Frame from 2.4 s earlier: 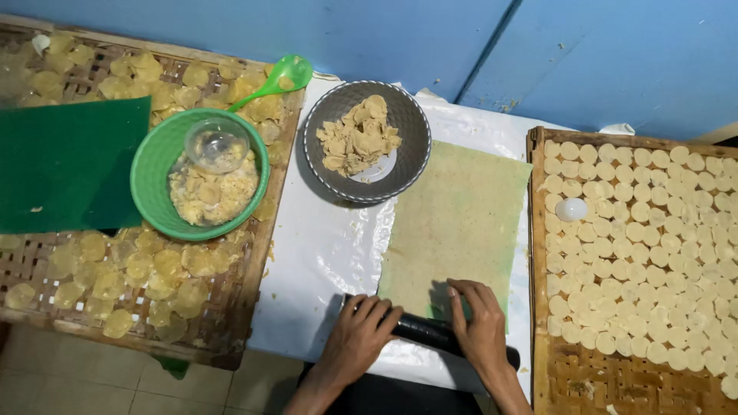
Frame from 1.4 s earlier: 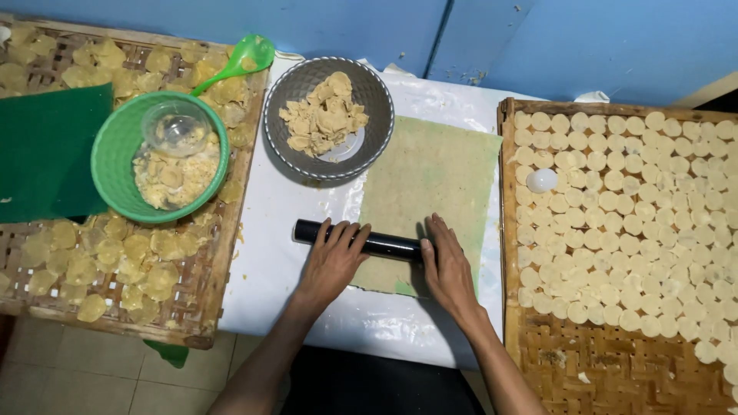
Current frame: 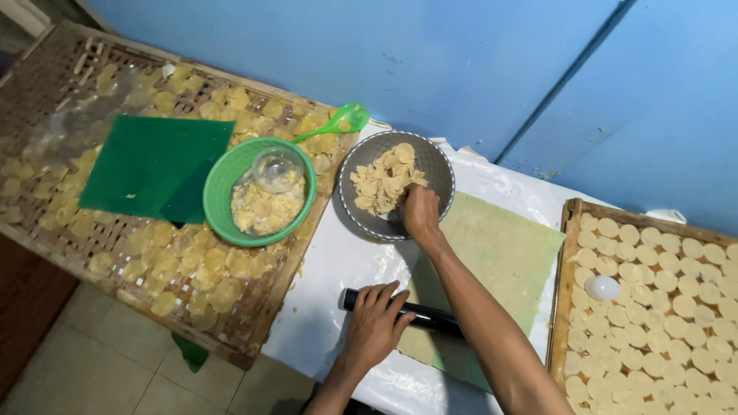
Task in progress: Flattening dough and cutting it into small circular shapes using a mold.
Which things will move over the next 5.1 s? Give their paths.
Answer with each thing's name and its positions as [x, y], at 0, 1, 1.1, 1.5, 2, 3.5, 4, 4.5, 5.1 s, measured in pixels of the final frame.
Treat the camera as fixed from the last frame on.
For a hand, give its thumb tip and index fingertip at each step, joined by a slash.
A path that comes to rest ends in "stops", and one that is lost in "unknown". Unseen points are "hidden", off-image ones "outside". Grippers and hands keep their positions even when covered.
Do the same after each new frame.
black rolling pin: [409, 315] [426, 315] [426, 317] [428, 320] [422, 333] [423, 413] outside [416, 414] outside
small dough scrap: hidden [460, 399] [454, 405] outside outside outside outside outside hidden
left hand: [412, 314]/[406, 295] [418, 302]/[410, 287] [417, 303]/[409, 289] [417, 311]/[409, 293] [409, 340]/[420, 314] outside/[397, 399] outside/[398, 406] outside/[400, 393] outside/[399, 391]
right hand: [407, 202]/[407, 202] [450, 367]/[449, 355] [444, 368]/[441, 362] [437, 378]/[444, 352] [482, 332]/[486, 318] outside/[462, 406] [457, 406]/[457, 396] [465, 378]/[464, 362] [460, 385]/[446, 383]

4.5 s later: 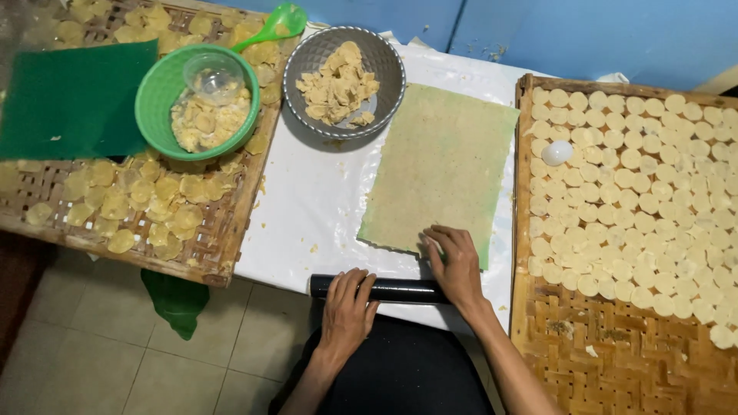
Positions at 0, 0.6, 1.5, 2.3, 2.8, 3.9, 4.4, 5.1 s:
black rolling pin: [390, 290] [385, 293] [393, 281] [392, 219] [391, 219] [390, 207] stops
small dough scrap: hidden hidden hidden hidden hidden hidden [296, 73] [427, 88]
left hand: [375, 302]/[372, 275] [376, 303]/[371, 274] [384, 295]/[377, 265] [398, 202]/[377, 182] [401, 195]/[375, 167] [404, 178]/[376, 160] [402, 172]/[373, 160] [389, 171]/[362, 141]
right hand: [426, 245]/[424, 233] [425, 258]/[413, 261] [429, 233]/[432, 226] [442, 200]/[446, 174] [427, 182]/[446, 151] [355, 118]/[352, 109] [357, 125]/[356, 120] [435, 174]/[434, 162]

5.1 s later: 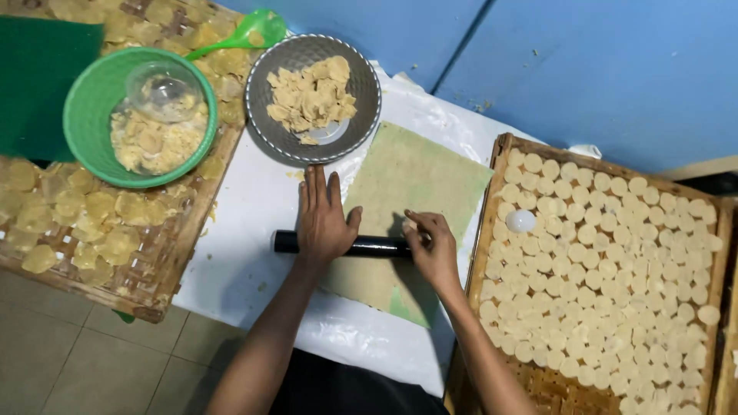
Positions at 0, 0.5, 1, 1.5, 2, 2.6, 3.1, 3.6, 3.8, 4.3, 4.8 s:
black rolling pin: [355, 246] [360, 248] [360, 253] [344, 240] [336, 242] [336, 259] [340, 270] [356, 289] [360, 284] [360, 266] [365, 250]
green board with flattened dough sheet: [404, 221] [404, 221] [411, 217] [397, 212] [394, 206] stops
small dough scrap: [408, 226] [373, 300] [341, 317] [341, 317] hidden hidden hidden hidden hidden hidden hidden
left hand: [359, 211]/[335, 175] [363, 215]/[341, 183] [372, 232]/[362, 216] [351, 252]/[353, 231] [351, 219]/[339, 188] [351, 251]/[338, 218] [350, 278]/[334, 244] [350, 296]/[359, 274] [363, 299]/[359, 262] [370, 258]/[360, 224] [382, 229]/[373, 190]
right hand: [406, 228]/[407, 213] [396, 274]/[398, 274] [410, 320]/[410, 309] [355, 301]/[363, 287] [380, 219]/[399, 190] [383, 256]/[400, 226] [377, 282]/[393, 252] [389, 301]/[395, 281] [386, 301]/[398, 272] [381, 274]/[397, 245] [385, 243]/[405, 212]

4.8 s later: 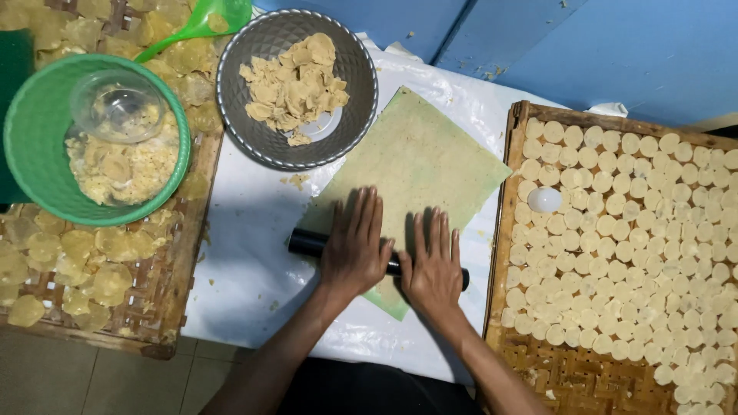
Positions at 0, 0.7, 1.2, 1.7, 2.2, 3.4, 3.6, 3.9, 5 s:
black rolling pin: [378, 261] [407, 265] [415, 226] [404, 222] [403, 226] [400, 231] [399, 234] [400, 239] [397, 270]
green board with flattened dough sheet: [402, 198] [399, 184] [402, 178] stops
small dough scrap: hidden hidden hidden hidden [326, 102] [386, 261] [386, 259] [386, 261] hidden
left hand: [394, 237]/[381, 197] [339, 262]/[350, 240] [365, 238]/[351, 216] [350, 243]/[340, 205] [364, 235]/[345, 196] [378, 215]/[372, 202] [377, 218]/[371, 208] [380, 208]/[373, 191] [370, 251]/[362, 215]
right hand: [398, 249]/[416, 213] [405, 281]/[441, 234] [328, 155]/[334, 130] [304, 94]/[311, 102] [324, 108]/[326, 95] [384, 275]/[384, 262] [385, 276]/[383, 262] [393, 276]/[386, 266] [412, 276]/[428, 241]

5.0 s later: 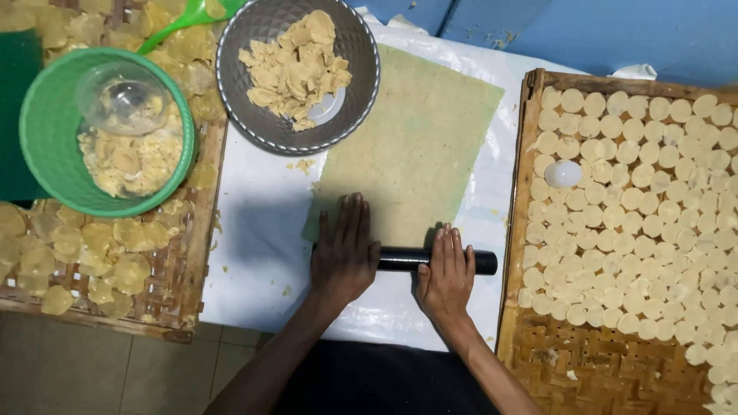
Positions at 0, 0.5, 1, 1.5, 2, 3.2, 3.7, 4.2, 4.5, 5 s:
black rolling pin: [405, 259] [402, 291] [398, 320] [400, 326] [406, 318] [397, 243] [397, 261] [393, 270] [395, 290] [387, 318]
small dough scrap: hidden hidden [389, 312] [416, 277] [406, 260] hidden hidden hidden hidden [394, 314]
left hand: [377, 241]/[367, 204] [380, 302]/[366, 267] [362, 321]/[369, 300] [366, 323]/[376, 300] [383, 322]/[388, 293] [392, 215]/[384, 174] [386, 248]/[373, 217] [380, 275]/[366, 237] [363, 309]/[367, 278] [361, 323]/[347, 303]
right hand: [421, 265]/[436, 229] [423, 315]/[437, 289] [394, 321]/[395, 300] [419, 284]/[421, 273] [418, 279]/[418, 257] [435, 225]/[453, 190] [430, 257]/[445, 225] [427, 277]/[445, 245] [430, 311]/[441, 280] [404, 319]/[399, 305]

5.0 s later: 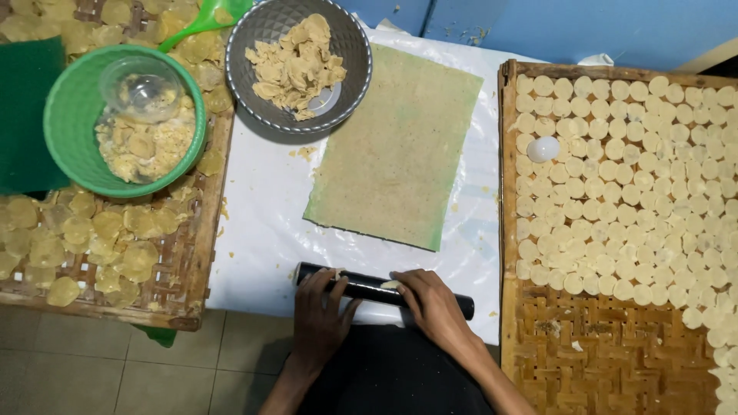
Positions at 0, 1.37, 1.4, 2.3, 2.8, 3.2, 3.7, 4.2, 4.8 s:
black rolling pin: [384, 290] [394, 300] [393, 299] [384, 299] [404, 298] [407, 268] [398, 209] [400, 207] [400, 199]
small dough scrap: [390, 285] [431, 215] [430, 216] [438, 220] [438, 226] [442, 229] hidden hidden [436, 228]
left hand: [359, 298]/[345, 277] [363, 307]/[354, 275] [362, 307]/[353, 275] [355, 309]/[345, 280] [392, 312]/[388, 280] [394, 278]/[397, 250] [413, 215]/[397, 186] [405, 196]/[398, 150] [406, 177]/[396, 137]
right hand: [400, 290]/[394, 278] [434, 225]/[434, 216] [431, 226]/[432, 217] [378, 246]/[375, 239] [435, 233]/[439, 227] [442, 241]/[446, 224] [458, 190]/[458, 182] [456, 186]/[472, 159] [458, 179]/[474, 152]

